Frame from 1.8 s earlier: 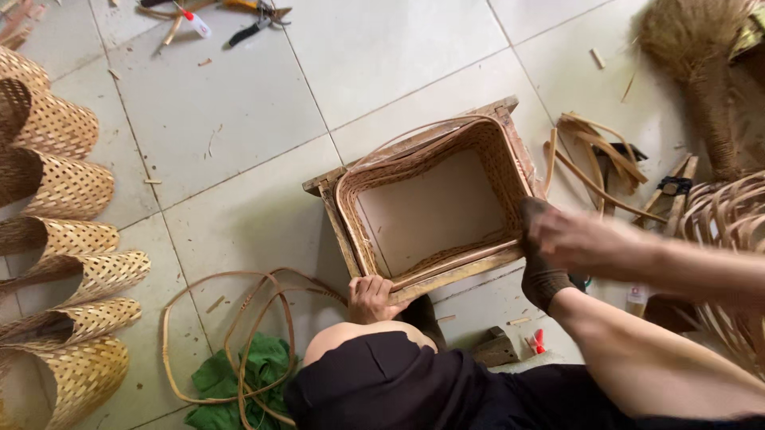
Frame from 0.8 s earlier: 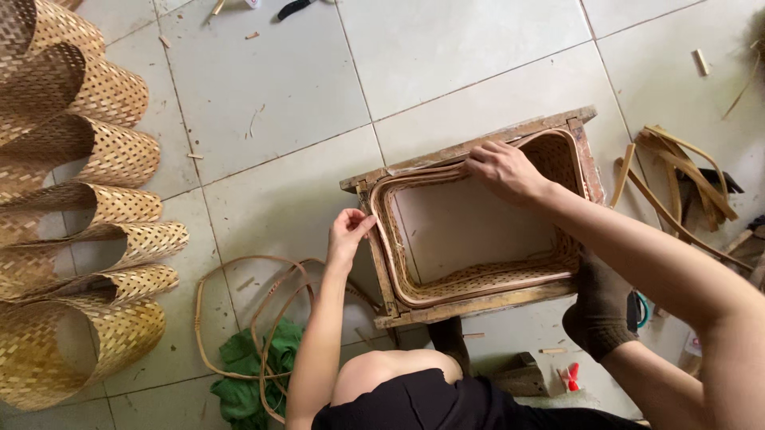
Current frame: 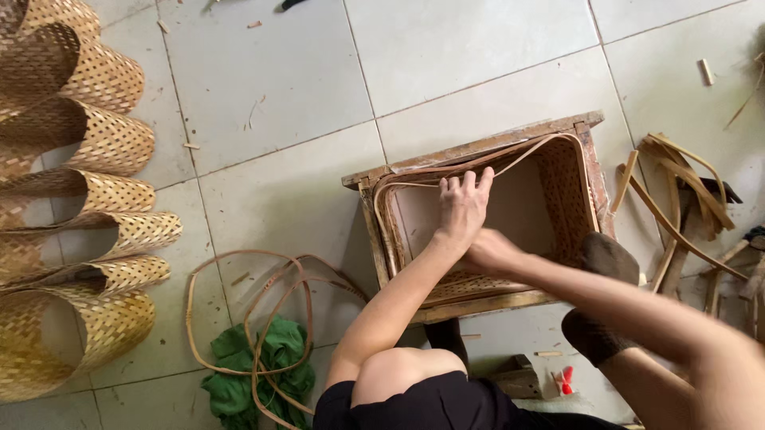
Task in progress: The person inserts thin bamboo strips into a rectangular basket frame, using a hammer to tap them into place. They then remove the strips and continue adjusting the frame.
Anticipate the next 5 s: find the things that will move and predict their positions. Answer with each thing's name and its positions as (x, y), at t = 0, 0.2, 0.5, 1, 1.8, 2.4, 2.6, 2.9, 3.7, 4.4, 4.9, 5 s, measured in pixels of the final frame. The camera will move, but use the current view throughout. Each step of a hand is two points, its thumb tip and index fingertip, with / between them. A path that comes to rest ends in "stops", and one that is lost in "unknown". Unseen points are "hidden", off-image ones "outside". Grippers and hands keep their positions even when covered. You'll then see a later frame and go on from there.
wooden frame holding a woven basket: (484, 221) (484, 221) (484, 221) (484, 221) (469, 220) (473, 221) (474, 221) (474, 219) (475, 218) (479, 220) (484, 220) (485, 220)
bamboo rim hoop: (484, 222) (485, 220) (488, 220) (490, 219) (469, 220) (473, 222) (475, 222) (474, 220) (474, 218) (480, 218) stops
left hand: (472, 187)/(485, 166) (478, 188)/(482, 180) (485, 192)/(488, 186) (491, 191)/(491, 185) (477, 183)/(485, 178) (487, 193)/(486, 194) (486, 190)/(486, 190) (489, 194)/(486, 196) (479, 181)/(477, 183) (484, 175)/(480, 177) (475, 184)/(472, 185) (475, 187)/(471, 186)
right hand: (449, 240)/(443, 232) (375, 227)/(383, 210) (380, 221)/(384, 213) (381, 219)/(385, 211) (590, 196)/(601, 182) (589, 187)/(592, 182) (590, 188)/(598, 181) (595, 177)/(590, 179) (589, 185)/(604, 183) (626, 273)/(593, 253) (588, 178)/(593, 137) (592, 163)/(587, 131)

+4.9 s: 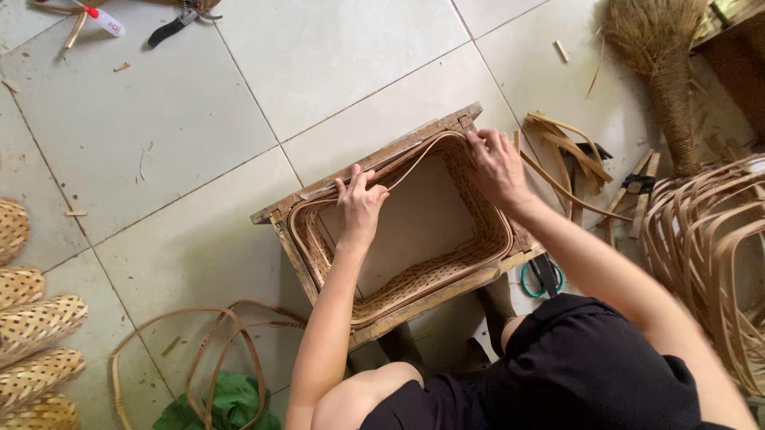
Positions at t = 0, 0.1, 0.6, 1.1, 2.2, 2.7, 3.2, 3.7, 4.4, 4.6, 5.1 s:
left hand: (385, 194)/(382, 195) (386, 196)/(382, 197) (387, 195)/(380, 197) (407, 180)/(372, 147) (411, 171)/(375, 154) (407, 164)/(375, 146) (293, 224)/(279, 229) (295, 221)/(278, 228) (309, 245)/(284, 249) (328, 242)/(311, 233) (393, 228)/(376, 207)
right hand: (480, 168)/(474, 132) (481, 154)/(468, 128) (481, 163)/(469, 133) (409, 288)/(410, 279) (389, 290)/(396, 278) (389, 294)/(387, 278) (373, 187)/(367, 179) (375, 181)/(374, 176) (382, 253)/(379, 249) (409, 273)/(410, 266) (410, 279)/(408, 270)

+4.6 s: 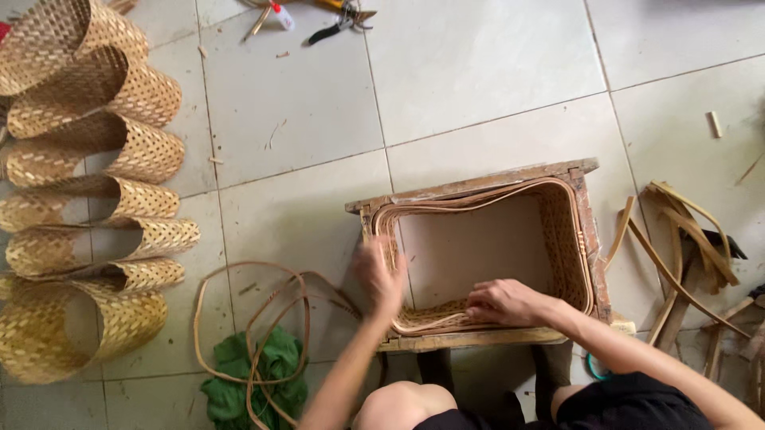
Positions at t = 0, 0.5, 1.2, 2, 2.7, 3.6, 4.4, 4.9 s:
wooden frame holding a woven basket: (480, 257) (483, 261) (477, 266) (476, 266) (473, 265) (468, 272) (480, 267) (483, 263)
bamboo rim hoop: (480, 257) (483, 261) (477, 266) (476, 266) (473, 265) (468, 272) (480, 267) (483, 263)
left hand: (401, 257)/(389, 244) (467, 265)/(456, 239) (494, 212)/(462, 190) (482, 239)/(476, 206) (487, 321)/(485, 316) (485, 331)/(483, 325) (470, 363)/(453, 315) (383, 342)/(379, 319)
right hand: (470, 314)/(473, 307) (470, 321)/(470, 310) (450, 329)/(449, 324) (486, 326)/(482, 306) (566, 319)/(576, 314) (581, 311)/(581, 312) (615, 304)/(612, 269) (635, 344)/(638, 312)

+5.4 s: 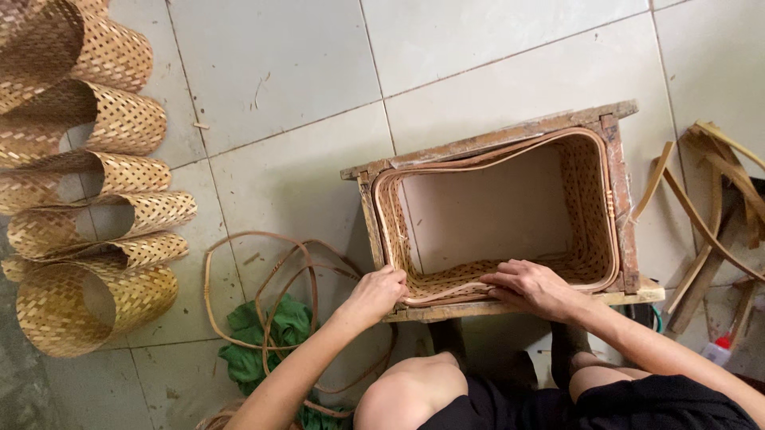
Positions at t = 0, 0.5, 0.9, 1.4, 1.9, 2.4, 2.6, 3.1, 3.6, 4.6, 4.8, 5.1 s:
wooden frame holding a woven basket: (496, 217) (493, 217) (488, 216) (484, 215) (435, 168) (412, 169) (410, 174) (457, 219) (473, 201) (467, 229) stops
bamboo rim hoop: (496, 217) (493, 217) (488, 216) (484, 215) (433, 162) (408, 162) (406, 165) (455, 215) (473, 198) (466, 225) stops
curved brown bamboo strip: (705, 234) (705, 234) (705, 234) (705, 234) (705, 234) (688, 238) (676, 232) (681, 232) outside (513, 213) stops
left hand: (401, 298)/(402, 296) (400, 294)/(401, 289) (408, 310)/(417, 283) (450, 308)/(457, 274) (375, 224)/(391, 180) (500, 243)/(482, 195) (481, 249)/(472, 210) (537, 313)/(529, 275) (558, 294)/(554, 257) (558, 250)/(555, 230) stops
right hand: (493, 294)/(484, 277) (473, 283)/(471, 274) (500, 271)/(493, 253) (625, 272)/(625, 250) (523, 293)/(513, 262) (698, 275)/(715, 259) (730, 290)/(738, 272) (720, 283)/(722, 271) outside (471, 125)/(478, 122) (462, 131)/(474, 127) (460, 128)/(474, 129)

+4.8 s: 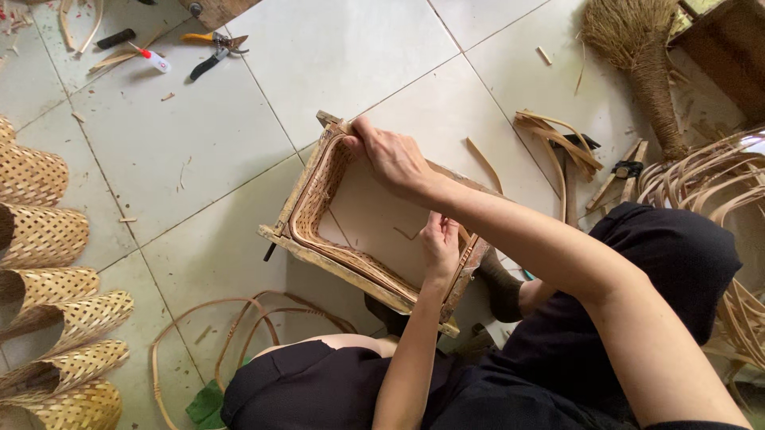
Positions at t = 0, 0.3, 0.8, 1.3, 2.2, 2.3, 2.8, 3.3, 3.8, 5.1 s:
wooden frame holding a woven basket: (385, 221) (385, 221) (385, 221) (385, 221) (385, 227) (380, 226) (367, 240) (382, 225) (386, 212) (389, 213)
bamboo rim hoop: (384, 219) (384, 219) (384, 219) (384, 219) (383, 225) (378, 224) (365, 239) (382, 223) (386, 209) (389, 211)
curved brown bamboo strip: (412, 193) (410, 194) (398, 202) (400, 204) (399, 196) (402, 196) (394, 184) stops
curved pale bamboo strip: (562, 185) (562, 185) (562, 185) (562, 185) (562, 185) (562, 185) (558, 215) (562, 191) hidden (392, 248)
left hand: (455, 212)/(450, 205) (454, 211)/(451, 205) (429, 209)/(427, 202) (429, 213)/(424, 202) (439, 215)/(437, 225) (458, 251)/(453, 258) (409, 294)/(416, 287) (446, 266)/(441, 257) (453, 250)/(446, 242) (432, 236)/(428, 229)
right hand: (349, 135)/(359, 135) (348, 135)/(360, 137) (341, 163)/(341, 153) (344, 171)/(348, 165) (498, 137)/(494, 129) (537, 138)/(540, 132) (548, 208)/(558, 203) (542, 239)/(553, 208) (542, 244)/(549, 230) (329, 162)/(341, 165)

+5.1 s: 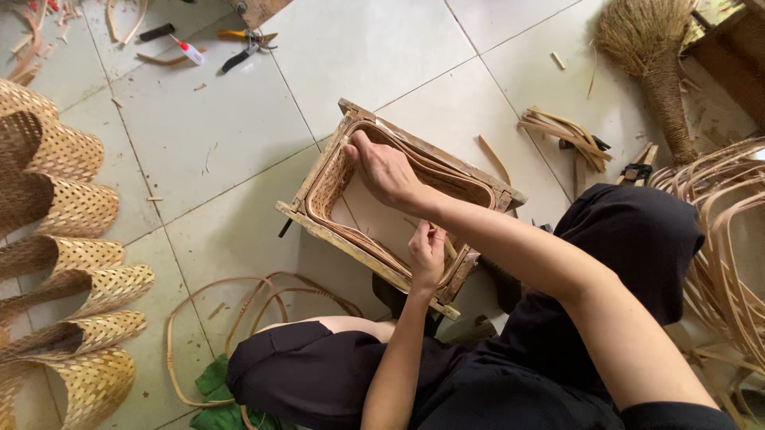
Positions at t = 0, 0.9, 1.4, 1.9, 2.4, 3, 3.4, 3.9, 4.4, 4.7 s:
wooden frame holding a woven basket: (400, 205) (400, 205) (400, 205) (400, 191) (404, 151) (407, 150) (402, 183) (413, 183) stops
bamboo rim hoop: (400, 203) (400, 203) (400, 203) (398, 187) (401, 145) (408, 148) (401, 182) (413, 183) stops
curved pale bamboo strip: (404, 213) (383, 205) (428, 139) stops
hammer with wooden handle: (581, 173) (581, 173) (581, 173) (581, 173) (581, 173) (581, 173) (592, 197) (609, 193) (571, 179) (564, 172)
bunch of short bamboo strips: (565, 135) (565, 135) (565, 135) (565, 135) (565, 135) (565, 135) (565, 135) (574, 134) (587, 121) (587, 121)
left hand: (442, 226)/(439, 219) (423, 216)/(412, 206) (400, 197)/(385, 195) (435, 213)/(438, 209) (225, 338)/(207, 323) (394, 223)/(393, 189) (401, 258)/(394, 230) (425, 258)/(408, 232) (433, 255)/(411, 234) (434, 252)/(412, 232)
right hand: (348, 144)/(359, 149) (337, 180)/(341, 177) (391, 199)/(383, 181) (416, 270)/(409, 240) (458, 202)/(430, 190) (555, 190)/(554, 183) (582, 215)/(584, 205) (587, 184)/(587, 187) (563, 207)/(560, 187) (532, 205)/(497, 195)

